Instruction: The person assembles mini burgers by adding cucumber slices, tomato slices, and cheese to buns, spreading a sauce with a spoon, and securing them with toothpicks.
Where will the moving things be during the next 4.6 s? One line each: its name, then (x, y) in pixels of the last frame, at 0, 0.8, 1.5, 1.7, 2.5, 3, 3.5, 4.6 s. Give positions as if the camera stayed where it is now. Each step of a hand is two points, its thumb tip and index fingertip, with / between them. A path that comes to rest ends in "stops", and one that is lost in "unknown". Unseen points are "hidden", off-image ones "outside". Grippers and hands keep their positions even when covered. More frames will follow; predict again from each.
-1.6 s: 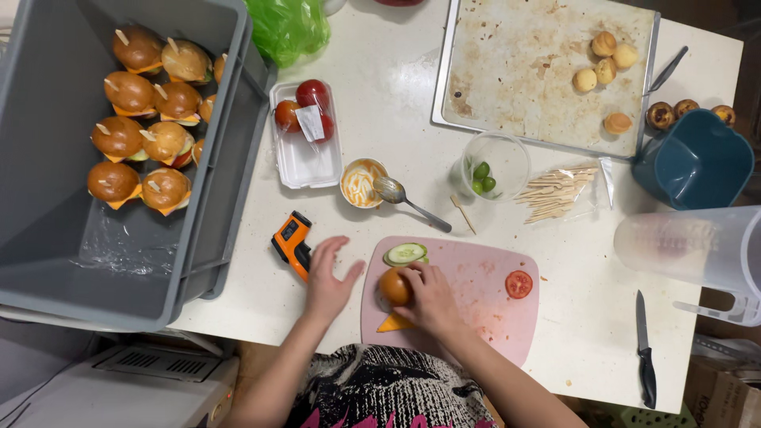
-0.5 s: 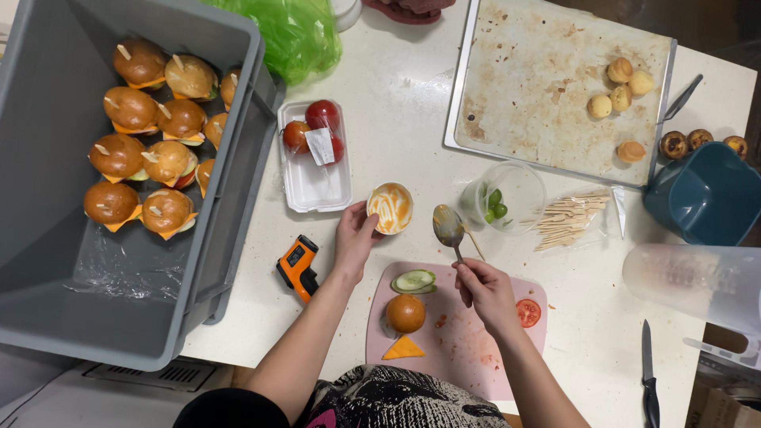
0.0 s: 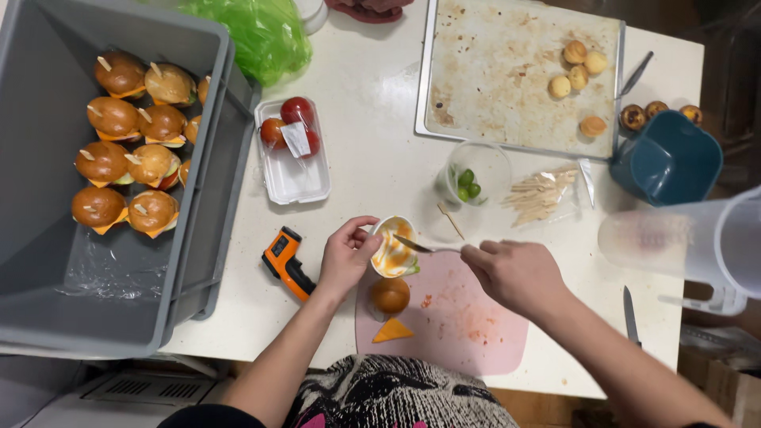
sliced mini burger bun: (389, 296) (389, 296) (389, 296) (389, 296) (389, 296) (385, 296) (395, 325) (428, 355)
metal spoon: (428, 250) (430, 306) (396, 307) (416, 306) (460, 306) (464, 322) (458, 347) (495, 357)
small paper sauce cup: (394, 246) (400, 281) (388, 277) (374, 266) (373, 232) stops
left hand: (380, 237)/(379, 222) (387, 269)/(383, 251) (369, 276)/(363, 256) (348, 261)/(347, 246) (341, 241)/(334, 232) (385, 321)/(393, 282) (410, 349)/(401, 300) (447, 394)/(442, 325)
right hand: (472, 263)/(472, 257) (462, 322)/(455, 316) (415, 331)/(402, 336) (433, 326)/(421, 332) (469, 332)/(456, 334) (473, 349)/(459, 350) (470, 375)/(455, 374) (492, 373)/(478, 374)

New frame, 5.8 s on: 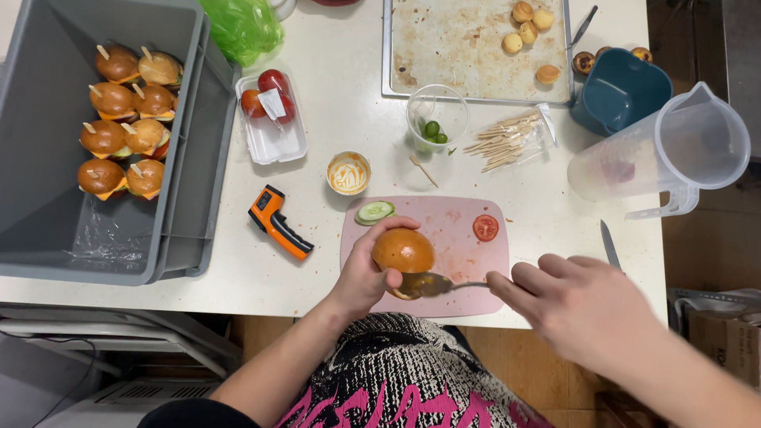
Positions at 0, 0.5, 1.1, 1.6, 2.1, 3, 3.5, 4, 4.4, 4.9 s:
sliced mini burger bun: (403, 254) (404, 257) (397, 255) (387, 250) (312, 215) (323, 207) (318, 202) (353, 213) (367, 227) (364, 240)
metal spoon: (449, 285) (463, 278) (462, 272) (438, 271) (386, 182) (373, 211) (372, 217) (404, 238) (394, 262) (415, 274)
left hand: (395, 280)/(414, 227) (400, 291)/(414, 228) (396, 295)/(403, 222) (389, 288)/(393, 222) (296, 212)/(303, 195) (290, 202)/(318, 197) (285, 198)/(309, 189) (327, 214)/(356, 188) (335, 248)/(377, 199) (330, 270)/(377, 214)
right hand: (538, 306)/(497, 268) (549, 309)/(518, 271) (546, 293)/(506, 257) (525, 290)/(483, 252) (410, 184)/(411, 186) (391, 221)/(389, 221) (390, 235)/(382, 237) (441, 252)/(432, 242) (476, 287)/(439, 247) (512, 296)/(452, 251)

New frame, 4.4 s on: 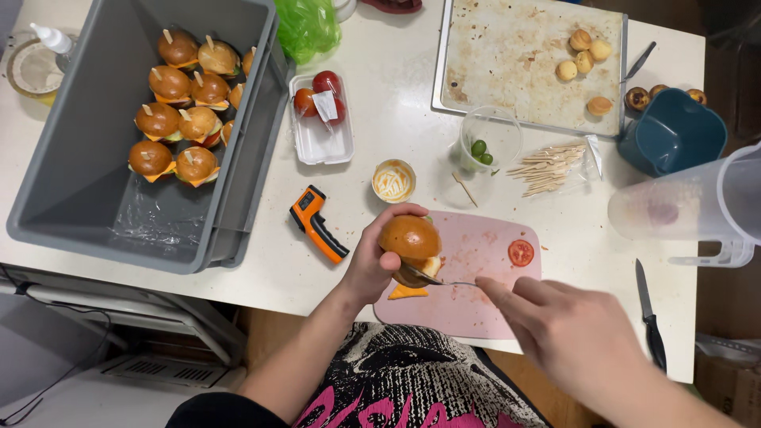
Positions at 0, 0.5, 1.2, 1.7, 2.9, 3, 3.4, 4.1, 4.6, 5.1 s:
sliced mini burger bun: (410, 243) (407, 257) (393, 262) (407, 271) (405, 257) (399, 253) (330, 217) (351, 199) (351, 200) (365, 196)
metal spoon: (436, 282) (456, 296) (473, 302) (472, 298) (470, 297) (459, 283) (435, 187) (408, 172) (414, 173) (420, 184)
left hand: (388, 266)/(422, 215) (384, 290)/(423, 231) (373, 305)/(409, 230) (382, 316)/(421, 238) (399, 303)/(418, 226) (390, 295)/(410, 223) (320, 230)/(327, 200) (336, 198)/(349, 190) (335, 196)/(349, 188) (346, 191)/(364, 184)
right hand: (520, 319)/(486, 273) (557, 332)/(498, 279) (560, 319)/(523, 286) (513, 310)/(500, 309) (569, 347)/(526, 287) (554, 332)/(512, 278) (467, 189)/(464, 190) (450, 184)/(428, 166) (449, 184)/(439, 173) (445, 181)/(448, 189)

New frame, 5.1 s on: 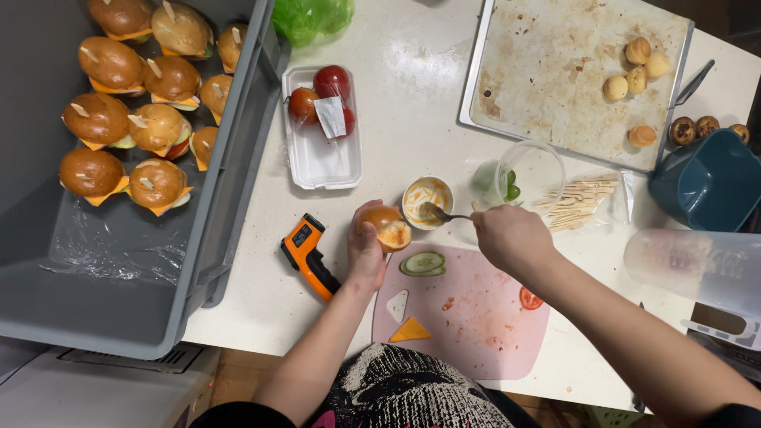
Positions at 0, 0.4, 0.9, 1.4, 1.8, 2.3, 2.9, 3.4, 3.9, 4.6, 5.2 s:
sliced mini burger bun: (383, 227) (384, 226) (385, 221) (387, 223) (383, 227) (427, 296) (461, 372) (446, 342) (369, 245) (387, 222) (383, 223)
metal spoon: (449, 216) (437, 227) (436, 230) (425, 237) (427, 232) (485, 327) (492, 380) (510, 368) (466, 225) (440, 226) (435, 235)
left hand: (365, 229)/(379, 203) (361, 224)/(378, 204) (360, 224)/(378, 198) (361, 226)/(380, 200) (354, 229)/(376, 203) (386, 308)/(426, 243) (433, 421)/(465, 301) (425, 390)/(454, 287) (337, 252)/(362, 212) (349, 219)/(380, 196) (341, 218)/(375, 196)
right hand: (483, 222)/(482, 227) (465, 246)/(458, 245) (453, 253)/(450, 246) (433, 263)/(423, 257) (433, 262)/(421, 254) (540, 366)/(532, 340) outside/(560, 375) (613, 421)/(572, 364) (501, 238)/(494, 233) (465, 250)/(461, 245) (455, 259)/(441, 259)

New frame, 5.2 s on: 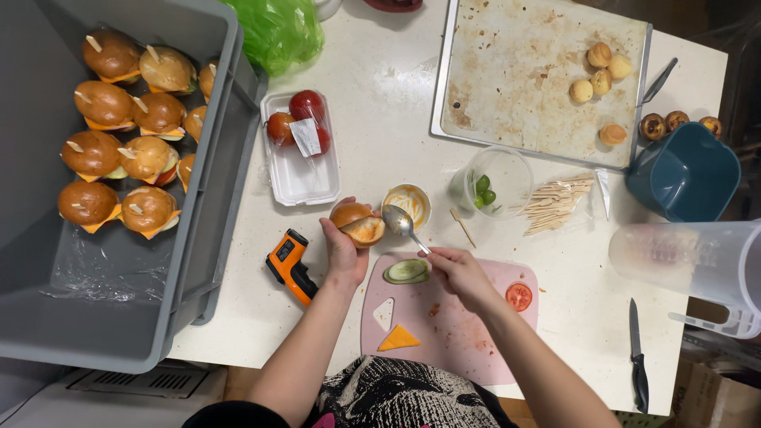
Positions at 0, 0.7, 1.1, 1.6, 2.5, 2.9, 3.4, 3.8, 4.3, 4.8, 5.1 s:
sliced mini burger bun: (357, 224) (401, 323) (365, 301) (362, 276) (360, 299) stops
metal spoon: (411, 234) (451, 349) (492, 361) (483, 285) (456, 203) (474, 302) (479, 319) (463, 338) (431, 350) (450, 324) (470, 337)
small paper sauce cup: (407, 208) (407, 208) (407, 208) (407, 208) (412, 229) (424, 290) (433, 306) (431, 314) (425, 306) (401, 298) (413, 315)
left hand: (317, 220)/(352, 201) (380, 331)/(407, 278) (374, 294)/(357, 262) (384, 282)/(365, 238) (394, 233)/(393, 208) (420, 277)/(418, 255) (434, 302)/(430, 277) (426, 310)/(426, 285) (410, 306)/(409, 282) (379, 296)/(378, 269) (400, 308)/(400, 282)
right hand: (431, 255)/(419, 257) (529, 370)/(491, 336) (555, 387)/(539, 361) (507, 312)/(503, 302) (465, 239)/(451, 230) (543, 334)/(530, 307) (532, 344)/(531, 336) (502, 359)/(490, 357) (455, 379)/(444, 389) (472, 363)/(454, 363) (511, 369)/(506, 353)

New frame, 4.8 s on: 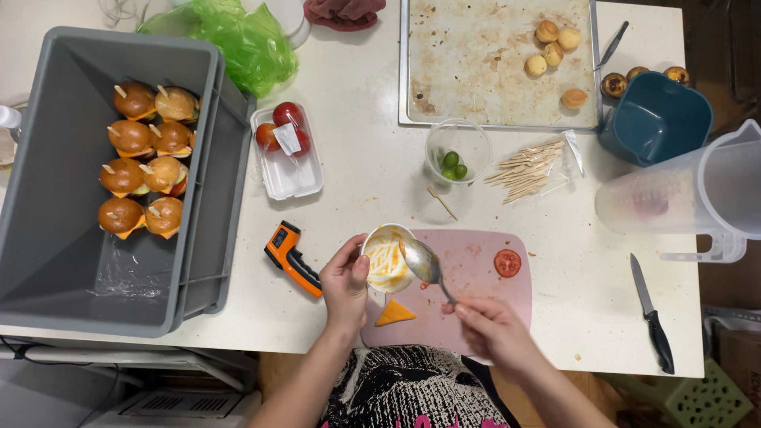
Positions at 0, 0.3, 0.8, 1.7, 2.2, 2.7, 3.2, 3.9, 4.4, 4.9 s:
metal spoon: (438, 279) (447, 277) (441, 286) (453, 300) (458, 298) (460, 287) (457, 279) (449, 290) (446, 276) (448, 271)
small paper sauce cup: (388, 258) (397, 268) (404, 268) (413, 276) (414, 263) (410, 258) (408, 272) (414, 274) (384, 235) (377, 213)
left hand: (365, 255)/(365, 237) (382, 260)/(381, 240) (396, 261)/(392, 240) (416, 273)/(413, 249) (404, 258)/(401, 236) (407, 269)/(397, 239) (400, 265)/(397, 246) (409, 264)/(406, 251) (359, 226)/(366, 217) (361, 209)/(359, 201)
right hand: (462, 311)/(446, 315) (486, 299)/(481, 287) (478, 301)/(471, 295) (481, 310)/(476, 314) (481, 327)/(474, 336) (491, 309)/(483, 304) (490, 297)/(487, 286) (479, 301)/(481, 306) (466, 299)/(458, 308) (468, 293)/(457, 299)

